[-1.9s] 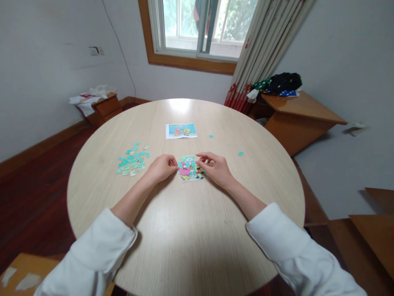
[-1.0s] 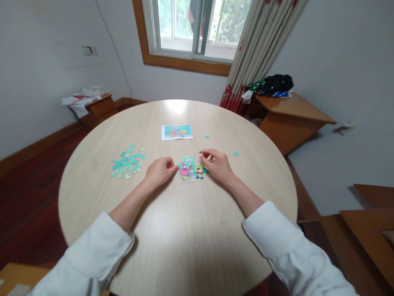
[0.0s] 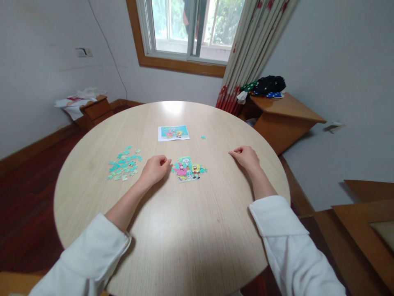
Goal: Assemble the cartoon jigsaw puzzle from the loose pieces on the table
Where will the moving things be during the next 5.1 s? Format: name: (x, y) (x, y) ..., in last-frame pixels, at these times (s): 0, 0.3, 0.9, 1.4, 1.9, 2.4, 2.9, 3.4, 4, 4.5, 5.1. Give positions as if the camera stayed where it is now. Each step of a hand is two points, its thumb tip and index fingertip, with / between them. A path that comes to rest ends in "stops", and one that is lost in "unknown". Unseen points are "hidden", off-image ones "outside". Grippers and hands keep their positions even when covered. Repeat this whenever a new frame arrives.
small turquoise puzzle piece: (231, 154) (230, 154) (228, 151) (222, 152) (222, 153) (220, 150) (217, 149) (216, 148) (215, 150) stops
right hand: (229, 153)/(234, 154) (229, 153)/(233, 154) (228, 153)/(227, 152) (222, 153)/(223, 149) (220, 155)/(224, 154) (219, 152)/(219, 152) (217, 148)/(217, 148) (215, 149)/(216, 147) (214, 148)/(215, 147) (213, 150)/(214, 148) (211, 151)/(214, 152)

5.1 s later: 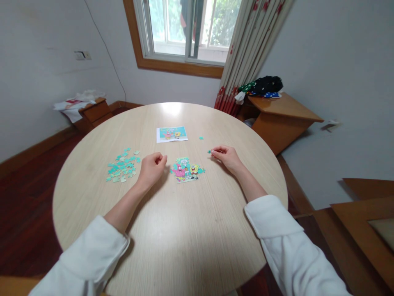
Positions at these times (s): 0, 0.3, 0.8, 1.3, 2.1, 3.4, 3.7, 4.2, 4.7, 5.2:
small turquoise puzzle piece: (209, 151) (211, 151) (206, 158) (198, 165) (195, 167) stops
left hand: (166, 157)/(161, 166) (173, 162)/(170, 170) (199, 188)/(200, 175) (197, 189)/(196, 175) (198, 190)/(195, 174) (198, 189)/(195, 174) (197, 187)/(194, 172) stops
right hand: (209, 152)/(212, 152) (211, 150)/(213, 151) (203, 155)/(204, 154) (196, 163)/(196, 161) (193, 165)/(193, 166) (193, 167)/(195, 166) (192, 167)/(196, 165) (191, 166)/(197, 166) (193, 155)/(198, 159) (200, 142)/(199, 140)

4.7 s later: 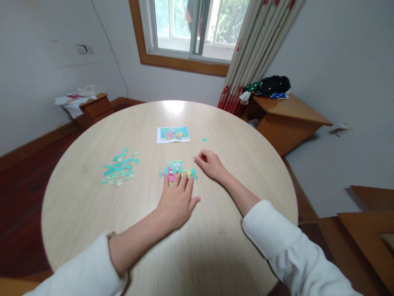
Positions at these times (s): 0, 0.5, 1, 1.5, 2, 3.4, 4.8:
small turquoise puzzle piece: (204, 140) (204, 140) (197, 145) stops
small turquoise puzzle piece: hidden hidden hidden hidden hidden (130, 166) (167, 162)
left hand: (198, 195)/(192, 178) (199, 196)/(193, 179) (199, 196)/(193, 179) (198, 194)/(193, 179) (191, 182)/(190, 179) (129, 170)/(131, 167) (166, 162)/(166, 160)
right hand: (195, 158)/(200, 162) (203, 144)/(202, 142) (198, 146)/(196, 145) (197, 146)/(196, 145) (199, 147)/(196, 145) (199, 147)/(196, 145) (190, 144)/(186, 145)

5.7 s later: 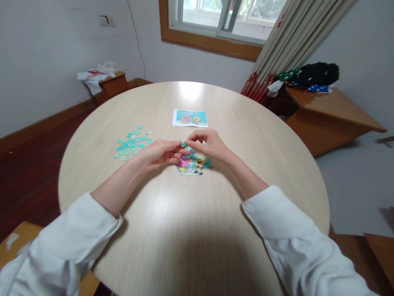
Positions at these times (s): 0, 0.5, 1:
small turquoise puzzle piece: (184, 144) (198, 149) (200, 153)
right hand: (183, 143)/(186, 146) (198, 150)/(201, 151) (200, 152)/(203, 154)

